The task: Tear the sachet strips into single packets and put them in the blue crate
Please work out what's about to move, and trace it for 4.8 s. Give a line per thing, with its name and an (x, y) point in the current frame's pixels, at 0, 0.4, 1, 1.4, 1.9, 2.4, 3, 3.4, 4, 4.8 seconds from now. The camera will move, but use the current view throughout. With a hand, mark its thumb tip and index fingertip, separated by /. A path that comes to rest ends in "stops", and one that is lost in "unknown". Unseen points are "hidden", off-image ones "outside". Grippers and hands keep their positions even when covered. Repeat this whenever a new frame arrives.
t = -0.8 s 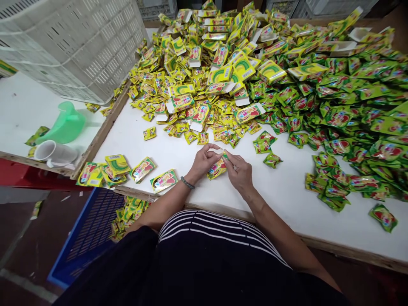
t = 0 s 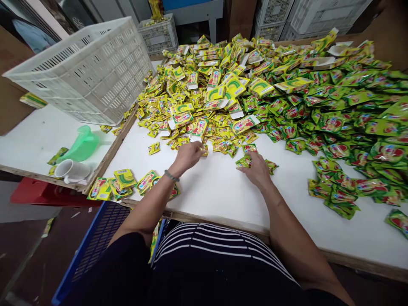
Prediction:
yellow-green printed carton: (199, 129) (199, 129) (199, 129) (199, 129) (197, 130) (199, 127) (199, 127) (216, 157) (222, 173) (228, 175)
green sachet: (245, 162) (249, 160) (237, 163) (232, 164) (231, 168) (229, 165) (232, 164) (251, 155) (240, 164) (236, 166)
small yellow sachet: hidden (220, 144) (224, 162) (225, 170) (223, 170) (221, 167) (225, 165) (241, 156) (233, 167) hidden
left hand: (204, 151)/(203, 151) (221, 149)/(218, 142) (231, 164)/(225, 159) (227, 167)/(229, 166) (207, 141)/(203, 131) (181, 131)/(184, 122) (192, 125)/(200, 125) (211, 165)/(212, 152) (223, 167)/(216, 169) (233, 176)/(228, 169)
right hand: (238, 166)/(243, 154) (243, 158)/(246, 155) (233, 161)/(236, 159) (231, 163)/(234, 164) (226, 166)/(230, 168) (225, 166)/(226, 163) (229, 163)/(230, 160) (246, 156)/(247, 154) (237, 162)/(237, 157) (235, 163)/(234, 163)

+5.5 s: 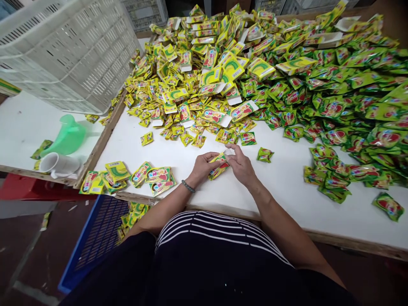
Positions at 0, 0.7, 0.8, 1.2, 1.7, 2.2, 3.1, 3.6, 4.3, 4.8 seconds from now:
yellow-green printed carton: (219, 166) (213, 164) (212, 165) (218, 165) (211, 166) (208, 167) (184, 161) stops
yellow-green printed carton: (216, 116) (216, 116) (216, 116) (216, 116) (216, 116) (216, 116) (216, 116) (216, 116) (216, 116) (217, 133)
green sachet: hidden hidden hidden hidden hidden (232, 138) (233, 148) (239, 152) (226, 161) (247, 145)
small yellow sachet: hidden hidden hidden hidden hidden (221, 135) (221, 147) (217, 147) (222, 154) (235, 146)
left hand: (227, 163)/(222, 157) (222, 158)/(217, 150) (220, 156)/(213, 149) (223, 158)/(217, 151) (219, 157)/(217, 150) (217, 155)/(215, 149) (225, 142)/(214, 134) (222, 150)/(216, 147) (226, 164)/(223, 156) (211, 142)/(214, 126)
right hand: (225, 157)/(223, 146) (224, 157)/(223, 149) (224, 156)/(220, 153) (226, 155)/(225, 155) (223, 159)/(218, 155) (216, 159)/(211, 158) (229, 148)/(230, 145) (229, 150)/(236, 148) (223, 156)/(220, 153) (240, 142)/(241, 144)

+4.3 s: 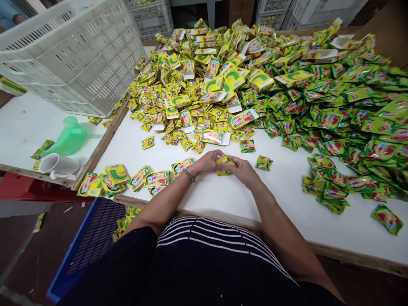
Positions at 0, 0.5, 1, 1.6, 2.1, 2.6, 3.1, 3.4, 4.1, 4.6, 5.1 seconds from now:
yellow-green printed carton: (215, 138) (220, 138) (231, 154) (231, 164) (224, 163) (220, 163) (219, 161) (219, 162) (221, 166) (217, 165) (218, 166)
green sachet: (226, 167) (247, 152) (246, 151) (239, 155) (234, 153) hidden hidden hidden hidden hidden hidden
small yellow sachet: (222, 160) (235, 153) (236, 154) hidden hidden hidden hidden hidden hidden hidden hidden
left hand: (225, 170)/(223, 162) (212, 148)/(215, 132) (226, 164)/(223, 149) (232, 165)/(226, 156) (228, 159)/(224, 153) (227, 162)/(225, 153) (226, 156)/(220, 148) (225, 156)/(223, 147) (223, 157)/(217, 151) (223, 156)/(219, 151) (223, 156)/(221, 152)
right hand: (223, 163)/(220, 159) (240, 149)/(242, 151) (238, 150)/(240, 151) (235, 149)/(236, 157) (233, 151)/(236, 154) unknown

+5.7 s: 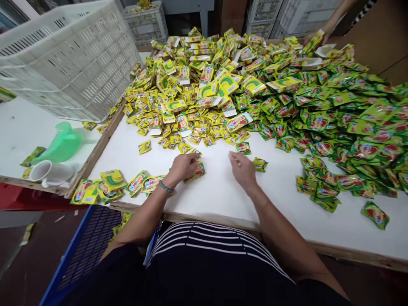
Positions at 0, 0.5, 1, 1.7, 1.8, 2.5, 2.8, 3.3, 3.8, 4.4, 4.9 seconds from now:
yellow-green printed carton: (194, 172) (195, 193) stops
yellow-green printed carton: (238, 122) (238, 122) (238, 122) (239, 131) (236, 142) (230, 167) (228, 169) (224, 163) (220, 170) (221, 166) (223, 167)
green sachet: (243, 148) (236, 160) (235, 156) (267, 143) (273, 142) (248, 151) (239, 155) hidden hidden hidden hidden
small yellow sachet: (194, 154) (185, 150) (223, 158) (251, 143) (258, 142) (237, 157) hidden hidden hidden hidden hidden
left hand: (200, 164)/(201, 160) (188, 155)/(184, 155) (225, 160)/(220, 158) (237, 140)/(234, 128) (233, 150)/(233, 136) (237, 165)/(233, 156) (236, 164)/(230, 156) (229, 154)/(223, 146) (225, 162)/(222, 156) (223, 157)/(220, 157) (225, 156)/(221, 155)
right hand: (231, 156)/(226, 153) (236, 162)/(236, 154) (228, 156)/(231, 158) (259, 141)/(260, 140) (263, 139)/(264, 139) (240, 150)/(243, 148) (238, 150)/(234, 155) (229, 157)/(231, 151) (224, 162)/(225, 160) (228, 159)/(225, 156) (230, 159)/(226, 157)

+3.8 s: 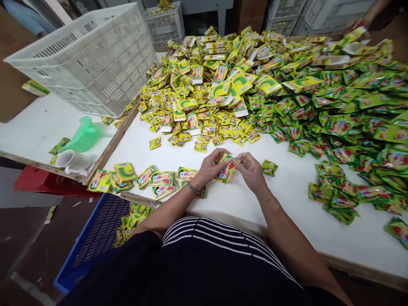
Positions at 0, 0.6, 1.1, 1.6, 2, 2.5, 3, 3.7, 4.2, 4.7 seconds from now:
yellow-green printed carton: (226, 168) (228, 165) (230, 165) (223, 166) (207, 178) (177, 167) (158, 162) stops
yellow-green printed carton: (193, 122) (193, 122) (193, 122) (193, 122) (193, 122) (193, 122) (193, 122) (205, 135) (198, 136) (222, 173)
green sachet: (269, 167) (269, 167) (269, 167) (269, 167) (269, 167) hidden hidden (255, 170) (255, 167) (250, 160)
left hand: (233, 161)/(230, 155) (231, 156)/(228, 156) (232, 156)/(229, 154) (230, 155)/(227, 154) (218, 179)/(216, 169) (176, 176)/(176, 161) (172, 141)/(158, 130) (209, 143)/(206, 134) (203, 143)/(196, 142) (230, 166)/(221, 158)
right hand: (232, 161)/(233, 159) (236, 158)/(233, 156) (238, 158)/(234, 157) (231, 161)/(227, 152) (253, 154)/(255, 147) (243, 168)/(247, 161) (241, 167)/(246, 160) (248, 165)/(248, 161) (254, 169)/(254, 161) (248, 162)/(253, 163)

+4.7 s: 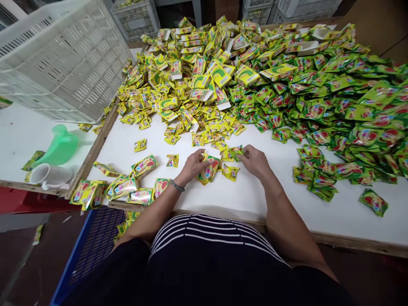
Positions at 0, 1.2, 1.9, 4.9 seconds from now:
yellow-green printed carton: (209, 169) (213, 178) (203, 176) hidden
green sachet: (237, 153) (224, 167) (215, 164) hidden
small yellow sachet: (230, 173) (230, 173) (227, 171) (105, 207)
left hand: (216, 162)/(208, 155) (222, 169)/(224, 163) (209, 162)/(203, 170) unknown
right hand: (235, 156)/(240, 155) (224, 165)/(220, 160) (228, 177)/(233, 170) (109, 209)/(108, 210)

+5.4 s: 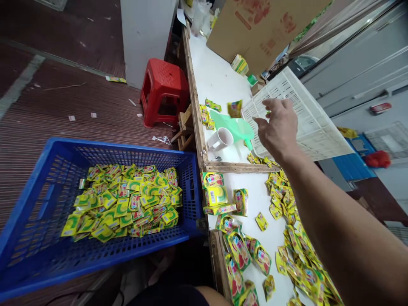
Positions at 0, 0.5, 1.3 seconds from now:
right hand: (255, 116)/(256, 109) (386, 271)/(375, 268) outside

